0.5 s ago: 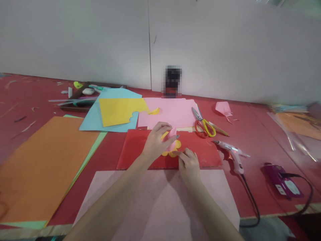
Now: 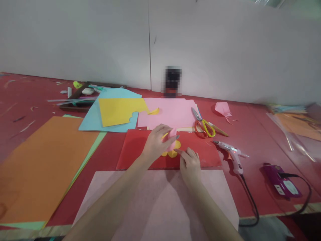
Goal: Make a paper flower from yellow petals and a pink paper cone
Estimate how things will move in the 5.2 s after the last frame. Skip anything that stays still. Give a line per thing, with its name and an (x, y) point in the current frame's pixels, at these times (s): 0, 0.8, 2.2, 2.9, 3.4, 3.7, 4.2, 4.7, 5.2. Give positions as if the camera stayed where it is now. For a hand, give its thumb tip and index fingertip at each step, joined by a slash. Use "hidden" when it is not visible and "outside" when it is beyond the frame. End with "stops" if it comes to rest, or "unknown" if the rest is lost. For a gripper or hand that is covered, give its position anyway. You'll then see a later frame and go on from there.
pink paper cone with yellow petals: (172, 143) (172, 142) (171, 142) (172, 140) (171, 138) (172, 137) (171, 136) (171, 134) (175, 137)
left hand: (176, 136)/(174, 134) (177, 137)/(175, 135) (177, 137)/(175, 134) (174, 136)/(174, 129) (174, 136)/(175, 128) (173, 135)/(175, 128) (173, 135)/(174, 126) (172, 136)/(170, 118) (176, 140)/(173, 122)
right hand: (184, 156)/(174, 150) (185, 154)/(177, 147) (185, 156)/(176, 148) (188, 153)/(182, 145) (174, 158)/(172, 148) (174, 159)/(171, 149) (174, 159)/(171, 151) (193, 152)/(189, 148) (233, 154)/(238, 153)

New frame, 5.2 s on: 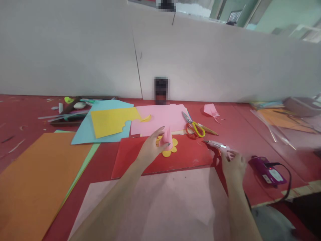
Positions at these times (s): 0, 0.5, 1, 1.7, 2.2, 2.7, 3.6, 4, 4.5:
pink paper cone with yellow petals: (167, 141) (166, 141) (158, 133) (164, 141) (164, 141) (163, 141) stops
pink hot glue gun: (223, 149) (226, 144) (202, 136) (197, 139) (198, 138) (200, 139) (197, 141) stops
left hand: (168, 144)/(164, 127) (165, 145)/(165, 133) (156, 136)/(155, 126) (165, 144)/(162, 131) (164, 156)/(160, 154) (162, 154)/(160, 154) (159, 152)/(159, 155) (152, 151)/(158, 151) (164, 153)/(164, 149)
right hand: (224, 151)/(228, 151) (227, 149)/(230, 150) (203, 144)/(205, 142) (200, 145)/(201, 144) (200, 146)/(202, 143) (201, 147)/(203, 145) (194, 150)/(201, 145) stops

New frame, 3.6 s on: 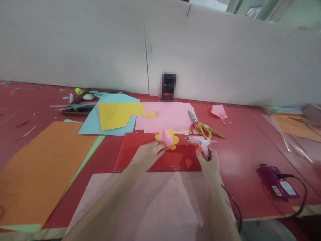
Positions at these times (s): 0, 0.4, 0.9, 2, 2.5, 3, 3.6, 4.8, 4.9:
pink hot glue gun: (202, 143) (202, 142) (202, 142) (195, 144) (189, 144) (189, 144) (190, 143) (197, 143) (211, 143)
left hand: (161, 150)/(162, 152) (155, 147)/(161, 149) (166, 151)/(166, 147) (163, 145)/(164, 147) stops
right hand: (197, 151)/(205, 147) (198, 151)/(205, 147) (198, 151)/(205, 147) (193, 154)/(200, 148) (189, 153)/(194, 148) (188, 154)/(193, 149) (190, 155)/(194, 149) (195, 153)/(202, 148) (207, 152)/(215, 149)

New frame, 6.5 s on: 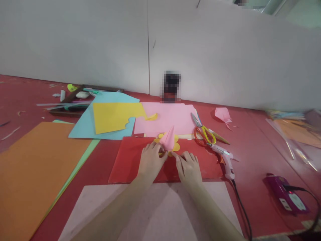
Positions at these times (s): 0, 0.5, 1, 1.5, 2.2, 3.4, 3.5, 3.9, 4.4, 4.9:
left hand: (165, 152)/(162, 154) (165, 152)/(162, 154) (162, 152)/(163, 153) (162, 151)/(161, 153) (162, 152)/(161, 153) (163, 152)/(161, 153) (162, 151)/(161, 153) (163, 151)/(161, 153) (160, 142)/(160, 138) (174, 124)/(173, 125)
right hand: (178, 159)/(173, 152) (178, 159)/(173, 153) (174, 162)/(169, 154) (173, 161)/(169, 154) (177, 160)/(172, 153) (177, 160)/(173, 153) (177, 160)/(173, 153) (176, 161)/(172, 154) (187, 157)/(180, 150) (196, 154)/(188, 147)

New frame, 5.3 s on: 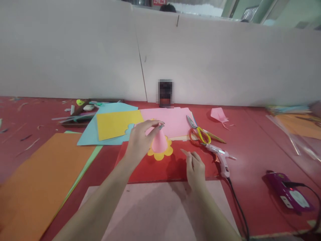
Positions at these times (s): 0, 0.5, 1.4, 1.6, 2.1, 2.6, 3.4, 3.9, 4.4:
pink paper cone with yellow petals: (160, 143) (161, 140) (151, 141) (156, 145) (158, 145) stops
pink hot glue gun: (221, 155) (221, 155) (215, 151) (219, 154) stops
left hand: (160, 126)/(163, 125) (149, 118)/(151, 118) (144, 125)/(147, 123) (155, 132)/(158, 130) (154, 155)/(155, 157) (153, 156)/(155, 158) (156, 158)/(158, 160) (157, 160)/(159, 157) (155, 155)/(156, 157)
right hand: (189, 155)/(182, 149) (167, 161)/(167, 153) (224, 147)/(216, 151) (209, 148)/(207, 148) (188, 153)/(181, 156) (167, 159)/(163, 155) (167, 160)/(163, 156) (169, 159)/(163, 155) (215, 157)/(214, 152)

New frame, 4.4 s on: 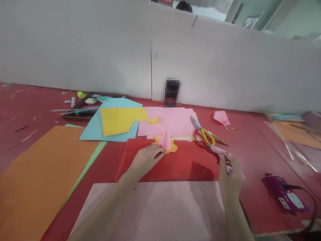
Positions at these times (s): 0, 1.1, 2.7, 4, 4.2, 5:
pink paper cone with yellow petals: (165, 142) (165, 143) (164, 144) (169, 126) (168, 123) (173, 137)
pink hot glue gun: (224, 157) (223, 156) (235, 154) (236, 147) stops
left hand: (161, 153)/(162, 155) (159, 150)/(158, 155) (156, 146)/(156, 150) (161, 121)/(158, 128) (160, 119)/(153, 126) (168, 120)/(163, 129)
right hand: (222, 158)/(221, 153) (223, 166)/(227, 171) (239, 157)/(240, 155) (185, 116)/(182, 119) (187, 125)/(183, 119) (177, 120)/(179, 127)

